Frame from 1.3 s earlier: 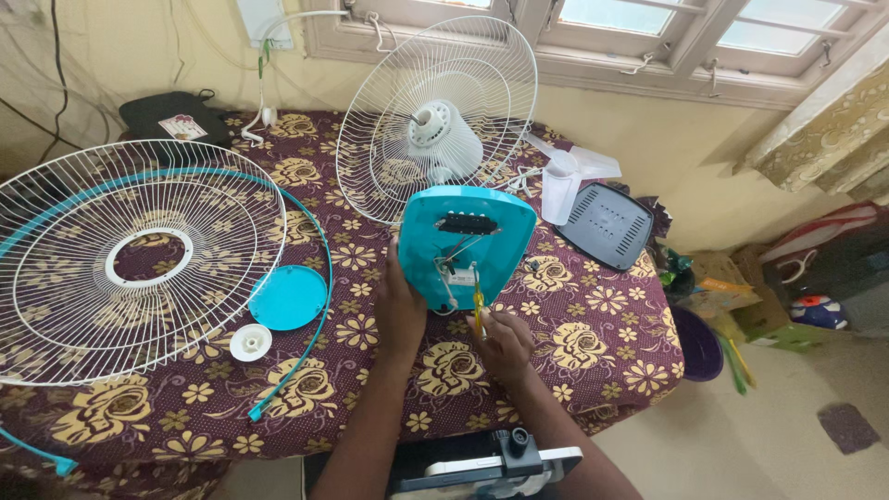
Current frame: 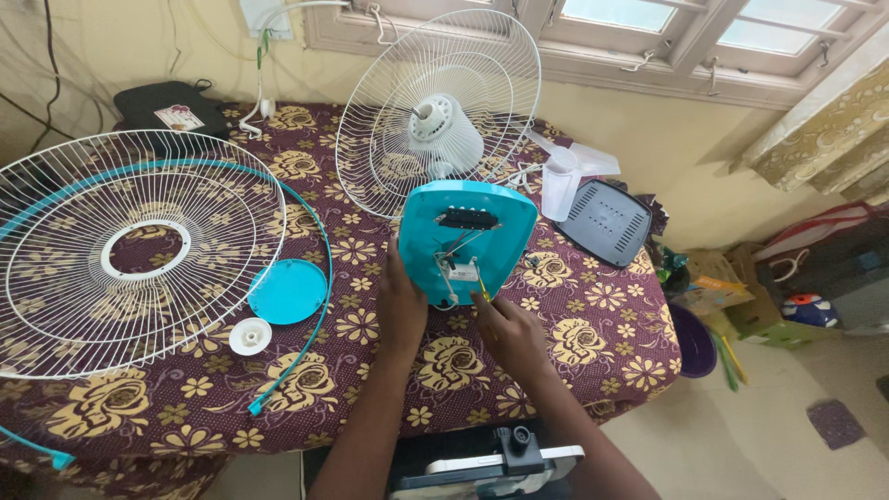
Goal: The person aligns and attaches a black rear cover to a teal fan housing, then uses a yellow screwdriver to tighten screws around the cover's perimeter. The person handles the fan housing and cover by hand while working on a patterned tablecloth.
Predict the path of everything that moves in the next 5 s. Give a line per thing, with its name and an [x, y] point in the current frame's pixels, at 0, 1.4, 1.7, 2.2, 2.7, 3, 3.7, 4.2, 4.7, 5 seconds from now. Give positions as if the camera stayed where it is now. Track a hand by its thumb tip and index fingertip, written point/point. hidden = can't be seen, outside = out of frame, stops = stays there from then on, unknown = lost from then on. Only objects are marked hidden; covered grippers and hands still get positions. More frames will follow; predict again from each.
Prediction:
right hand: [480, 317]/[474, 292] [481, 292]/[471, 293] [477, 278]/[471, 293] [483, 273]/[477, 286] [493, 289]/[473, 293] [495, 298]/[502, 291] [488, 291]/[493, 291] [487, 293]/[492, 291] [487, 292]/[490, 294] [484, 295]/[487, 274]

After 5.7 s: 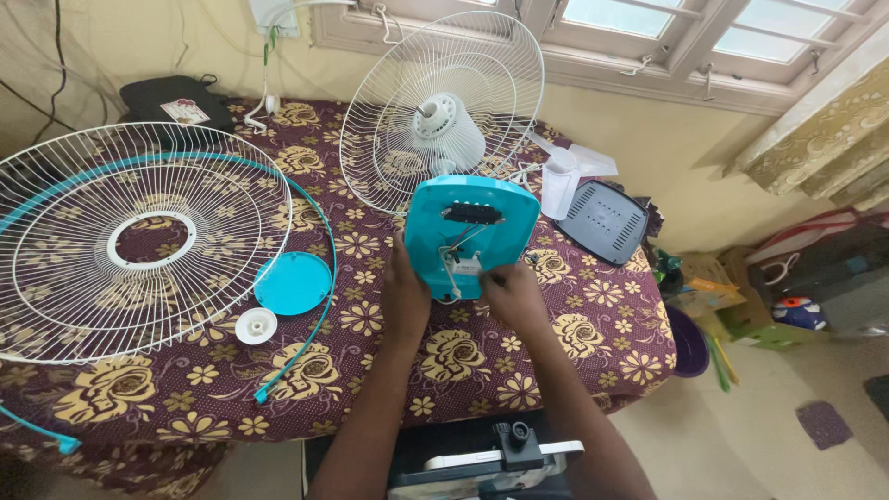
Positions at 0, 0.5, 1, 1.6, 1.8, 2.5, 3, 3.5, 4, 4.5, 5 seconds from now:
right hand: [481, 274]/[479, 290] [480, 273]/[472, 280] [488, 269]/[479, 277] [489, 273]/[485, 276] [491, 275]/[489, 277] [501, 302]/[489, 280] [495, 295]/[497, 287] [498, 299]/[493, 287] [495, 300]/[489, 285] [495, 302]/[490, 283] [488, 302]/[490, 301]

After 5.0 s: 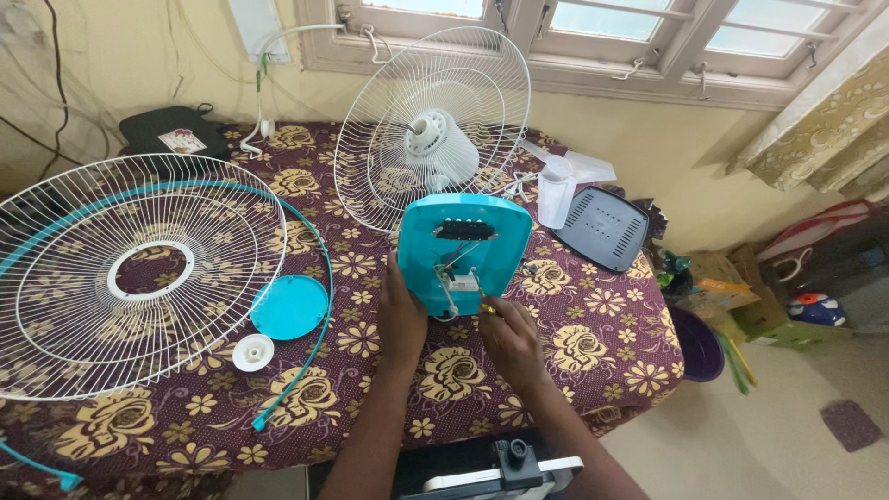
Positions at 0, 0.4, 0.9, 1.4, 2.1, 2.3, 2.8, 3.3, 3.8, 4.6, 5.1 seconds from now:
yellow-handled screwdriver: [486, 304] [484, 297] [485, 309] [493, 319] [489, 315] [491, 313] [488, 319] [484, 318] [482, 327] [458, 338] [433, 336]
left hand: [411, 287]/[390, 251] [411, 286]/[389, 250] [413, 287]/[388, 251] [413, 284]/[388, 253] [411, 286]/[389, 251] [413, 285]/[389, 251] [409, 288]/[389, 250] [410, 288]/[391, 250] [415, 284]/[390, 251] [437, 299]/[426, 277] [395, 346]/[380, 319]
right hand: [480, 317]/[482, 316] [476, 312]/[478, 307] [480, 312]/[479, 305] [481, 313]/[488, 308] [475, 308]/[479, 305] [479, 301]/[484, 301] [476, 313]/[476, 301] [472, 308]/[475, 298] [462, 327]/[479, 343] [447, 346]/[450, 329] [438, 349]/[449, 333]

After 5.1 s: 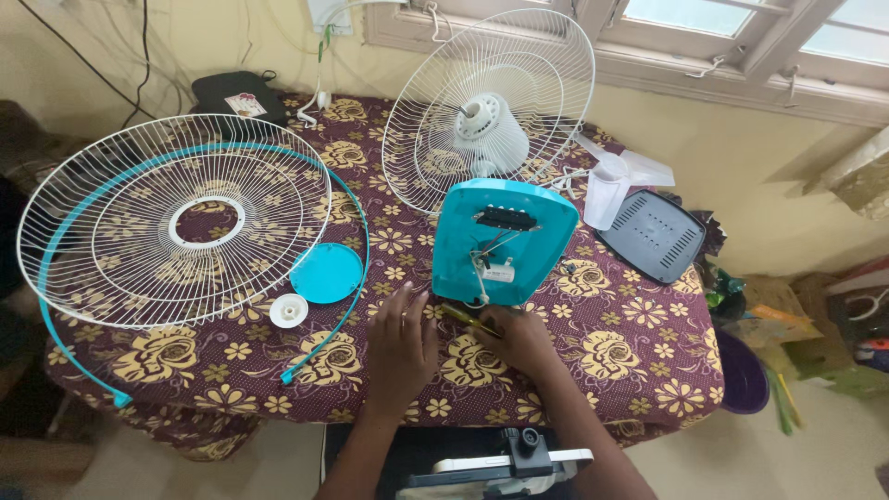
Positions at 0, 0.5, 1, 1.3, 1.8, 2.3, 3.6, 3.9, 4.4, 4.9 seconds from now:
yellow-handled screwdriver: [468, 321] [463, 319] [445, 334] [403, 309] [373, 306] [356, 291] [415, 280] [415, 280] [415, 280] hidden
left hand: [432, 324]/[421, 295] [434, 320]/[415, 283] [434, 334]/[416, 300] [400, 328]/[372, 293] [368, 334]/[362, 318] [376, 317]/[361, 311] [479, 331]/[475, 314] [566, 334]/[568, 318] [662, 317]/[649, 307] [659, 303]/[656, 279]
right hand: [472, 334]/[484, 320] [468, 335]/[474, 319] [438, 358]/[444, 306] [415, 369]/[418, 308] [413, 322]/[392, 304] [384, 363]/[382, 309] [662, 325]/[675, 349] [656, 326]/[671, 352] [651, 332]/[665, 357] [634, 341]/[643, 366]

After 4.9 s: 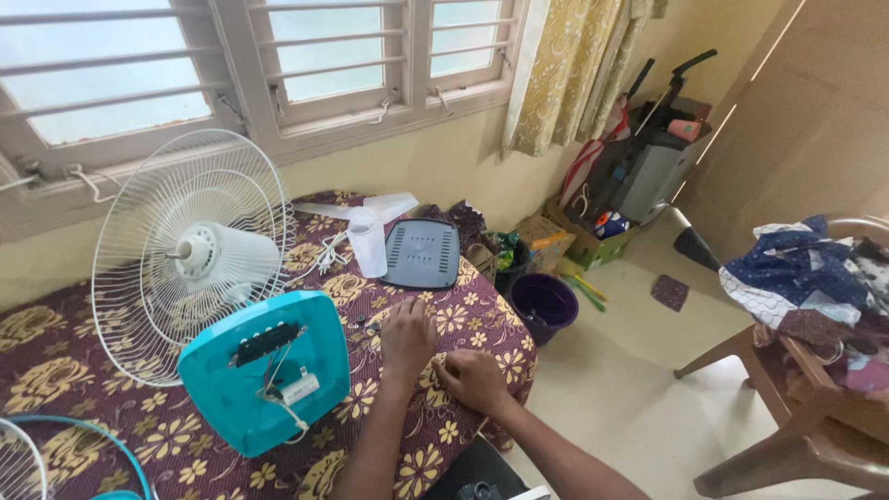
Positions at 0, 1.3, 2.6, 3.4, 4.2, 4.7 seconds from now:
black vented cover: [418, 253] [418, 253] [418, 253] [442, 269] stops
right hand: [434, 364]/[454, 377] [434, 371]/[453, 384] [461, 301]/[462, 292] [446, 319]/[459, 298] [460, 291]/[470, 287] [462, 295]/[471, 272]

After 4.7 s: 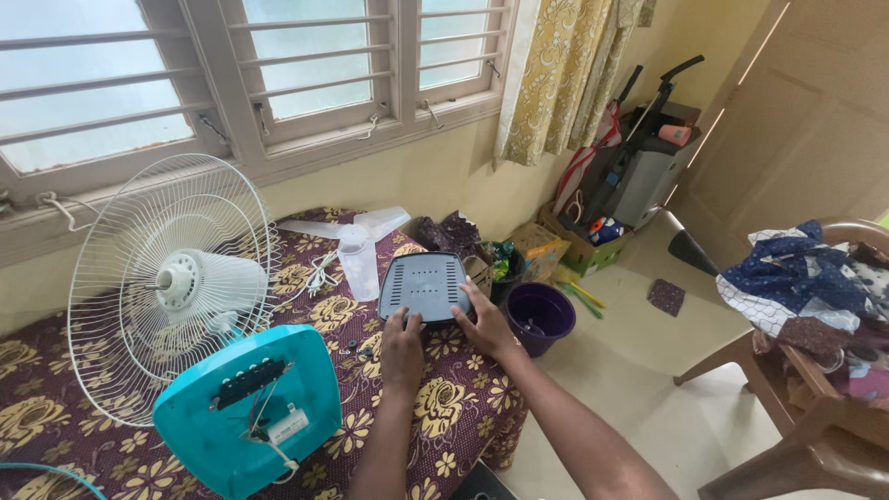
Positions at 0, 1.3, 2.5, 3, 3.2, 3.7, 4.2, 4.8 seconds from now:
black vented cover: [424, 287] [439, 269] [441, 268] [432, 283] [409, 307] [320, 379] [248, 425] [244, 445]
left hand: [418, 326]/[414, 317] [383, 331]/[371, 302] [355, 390]/[327, 371] [356, 390]/[322, 363] [346, 393]/[325, 370] [276, 430]/[252, 410] [223, 479]/[213, 467] outside/[212, 498]
right hand: [454, 309]/[463, 284] [473, 312]/[463, 288] [468, 305]/[468, 283] [454, 333]/[468, 312] [433, 368]/[450, 342] [375, 434]/[381, 404] [333, 436]/[349, 386] [332, 434]/[336, 389]

